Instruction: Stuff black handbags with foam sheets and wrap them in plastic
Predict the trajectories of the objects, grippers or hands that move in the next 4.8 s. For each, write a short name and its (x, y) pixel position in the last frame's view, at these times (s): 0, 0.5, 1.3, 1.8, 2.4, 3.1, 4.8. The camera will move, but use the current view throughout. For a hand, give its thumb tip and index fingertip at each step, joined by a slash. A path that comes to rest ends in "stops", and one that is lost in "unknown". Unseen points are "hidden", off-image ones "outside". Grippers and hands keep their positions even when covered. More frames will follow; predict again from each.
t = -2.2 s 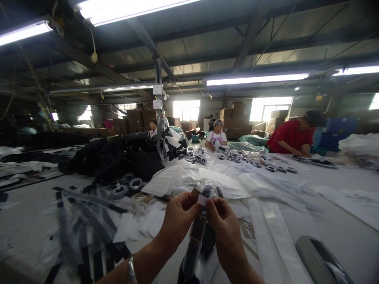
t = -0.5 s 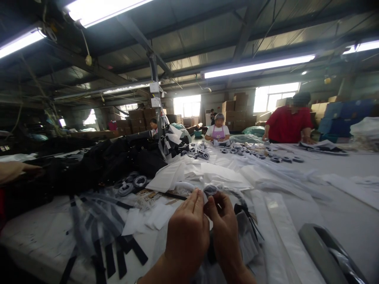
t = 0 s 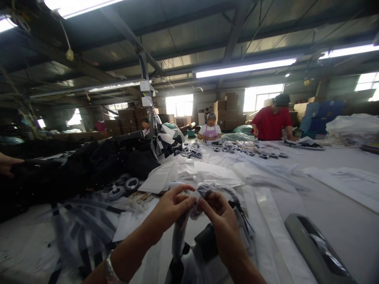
black handbag with foam and plastic wrapping: (201, 248) (214, 242) (212, 237) (204, 234) (196, 235) (201, 235) (171, 218)
small white foam strip: (195, 196) (196, 203) (197, 201) (202, 200) (200, 200) (202, 202) (193, 206)
left hand: (198, 197)/(197, 192) (205, 202)/(196, 191) (204, 199)/(197, 191) (204, 199)/(199, 193) (201, 204)/(198, 195) (201, 203)/(200, 196) (172, 226)/(178, 223)
right hand: (202, 200)/(205, 197) (297, 232)/(299, 229) outside (240, 232)/(239, 238) (201, 199)/(204, 209) (203, 203)/(205, 205) unknown

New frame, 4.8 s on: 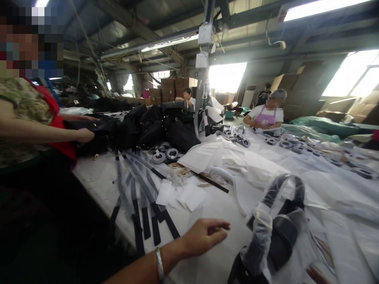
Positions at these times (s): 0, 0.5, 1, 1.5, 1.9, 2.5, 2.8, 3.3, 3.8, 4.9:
black handbag with foam and plastic wrapping: (274, 245) (274, 245) (274, 245) (274, 245) (274, 245) (233, 233) (233, 233) (233, 232) (228, 228) (225, 227)
thin rubber band: hidden (177, 167) (185, 143) (245, 169) (217, 206) (203, 199) (203, 199) (199, 199) (191, 194) (185, 195)
left hand: (230, 231)/(231, 225) (179, 165)/(177, 162) (194, 129)/(190, 132) (250, 154)/(242, 157) (204, 202)/(204, 200) (207, 199)/(207, 203) (206, 199)/(205, 202) (190, 196)/(191, 199) (185, 196)/(183, 187) (190, 199)/(188, 185)

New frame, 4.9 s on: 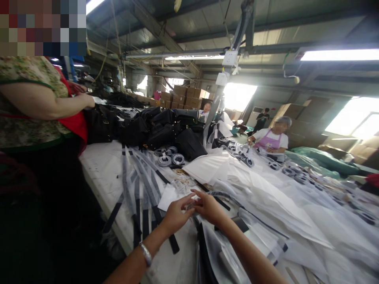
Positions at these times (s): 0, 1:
black handbag with foam and plastic wrapping: (234, 246) (246, 246)
left hand: (197, 210)/(196, 195) (195, 207)/(193, 206)
right hand: (197, 209)/(190, 191) (195, 204)/(190, 203)

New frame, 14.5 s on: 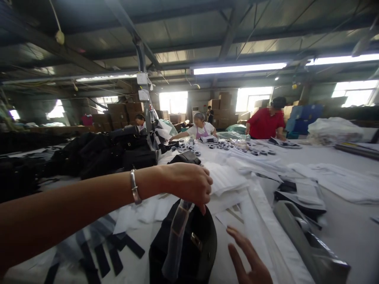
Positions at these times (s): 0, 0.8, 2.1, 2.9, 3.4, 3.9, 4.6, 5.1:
black handbag with plastic-covered handle: (184, 245) (186, 253) (189, 266) (186, 265) (185, 265) (182, 270) (185, 268) (184, 268)
left hand: (209, 206)/(194, 201) (199, 221)/(202, 219) (209, 255)/(201, 250) (207, 238)/(211, 242) (210, 246)/(216, 251) (203, 254)/(203, 251) (203, 238)/(220, 240) outside/(132, 249)
right hand: (223, 237)/(222, 222) (212, 216)/(212, 221) (218, 223)/(218, 231) (217, 223)/(214, 227) (217, 224)/(214, 228) (216, 226)/(213, 228) (220, 219)/(219, 224) (218, 215)/(218, 219)

